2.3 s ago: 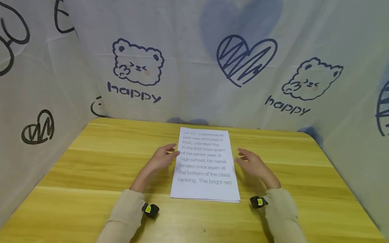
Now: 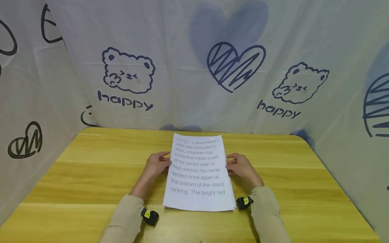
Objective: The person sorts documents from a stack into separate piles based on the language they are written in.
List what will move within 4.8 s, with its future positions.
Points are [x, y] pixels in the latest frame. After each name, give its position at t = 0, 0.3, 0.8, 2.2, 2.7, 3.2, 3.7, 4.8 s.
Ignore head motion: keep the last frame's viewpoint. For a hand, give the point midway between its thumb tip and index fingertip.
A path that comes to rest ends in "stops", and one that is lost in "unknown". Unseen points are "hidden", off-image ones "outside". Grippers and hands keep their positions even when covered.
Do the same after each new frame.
white sheet with English text: [198, 169] [199, 170] [197, 162] [171, 159] [155, 163] [137, 168] [131, 171] [126, 167]
left hand: [171, 156] [172, 157] [168, 152] [144, 147] [128, 150] [112, 153] [107, 160] [99, 160]
right hand: [223, 160] [223, 160] [223, 153] [201, 151] [184, 151] [169, 154] [163, 157] [162, 163]

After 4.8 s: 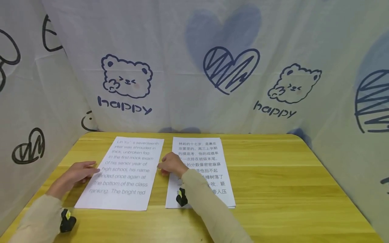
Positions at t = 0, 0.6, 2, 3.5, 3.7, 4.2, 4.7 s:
right hand: [161, 165] [175, 153] [222, 156] [218, 156] [219, 154] stops

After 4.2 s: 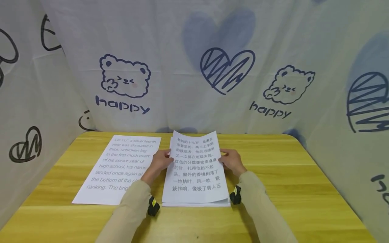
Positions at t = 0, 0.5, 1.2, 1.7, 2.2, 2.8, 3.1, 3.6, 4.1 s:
white sheet with Chinese text: [196, 165] [195, 160] [194, 166] [196, 171] [206, 164] [221, 155] [230, 155] [247, 164] [258, 171]
left hand: [172, 152] [170, 152] [167, 153] [170, 157] [177, 152] [192, 144] [200, 143] [217, 150] [227, 157]
right hand: [217, 152] [217, 151] [218, 155] [220, 156] [230, 154] [243, 147] [251, 146] [267, 155] [277, 161]

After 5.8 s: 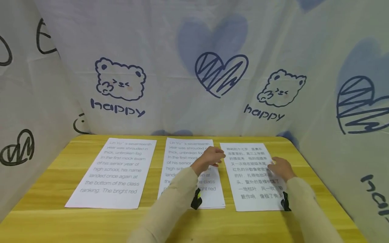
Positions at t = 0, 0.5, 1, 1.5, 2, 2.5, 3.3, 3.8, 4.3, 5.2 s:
white sheet with English text: [190, 170] [190, 170] [190, 170] [190, 170] [191, 170] [191, 170] [191, 167] [190, 167] [190, 163] [180, 161]
left hand: [221, 153] [197, 150] [175, 155] [166, 157] [166, 159] [167, 158] [168, 152] [166, 153] [163, 152] [151, 149]
right hand: [266, 160] [240, 156] [221, 161] [216, 161] [215, 161] [214, 162] [212, 155] [212, 154] [214, 153] [208, 151]

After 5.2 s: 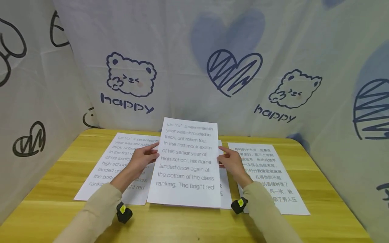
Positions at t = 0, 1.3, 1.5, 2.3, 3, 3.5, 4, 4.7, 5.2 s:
white sheet with English text: [188, 160] [146, 160] [140, 161] [130, 163] [127, 167] stops
left hand: [159, 147] [120, 148] [114, 147] [104, 151] [104, 155] [99, 155] [123, 148] [163, 155] [171, 156]
right hand: [216, 150] [177, 151] [171, 151] [161, 153] [156, 157] [159, 153] [181, 150] [222, 157] [224, 164]

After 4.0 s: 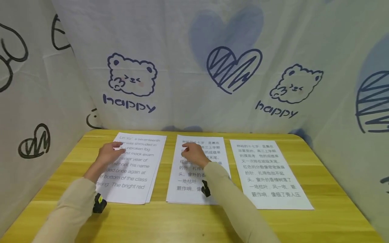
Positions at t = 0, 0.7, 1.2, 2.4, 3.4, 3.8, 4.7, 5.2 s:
white sheet with Chinese text: [200, 167] [200, 167] [200, 167] [199, 166] [199, 167] [198, 163] [208, 150] [228, 148]
left hand: [127, 146] [166, 153] [173, 153] [175, 154] [172, 152] [172, 148] [181, 138] [200, 136]
right hand: [183, 148] [224, 153] [226, 161] [219, 158] [221, 155] [222, 151] [233, 138] [250, 135]

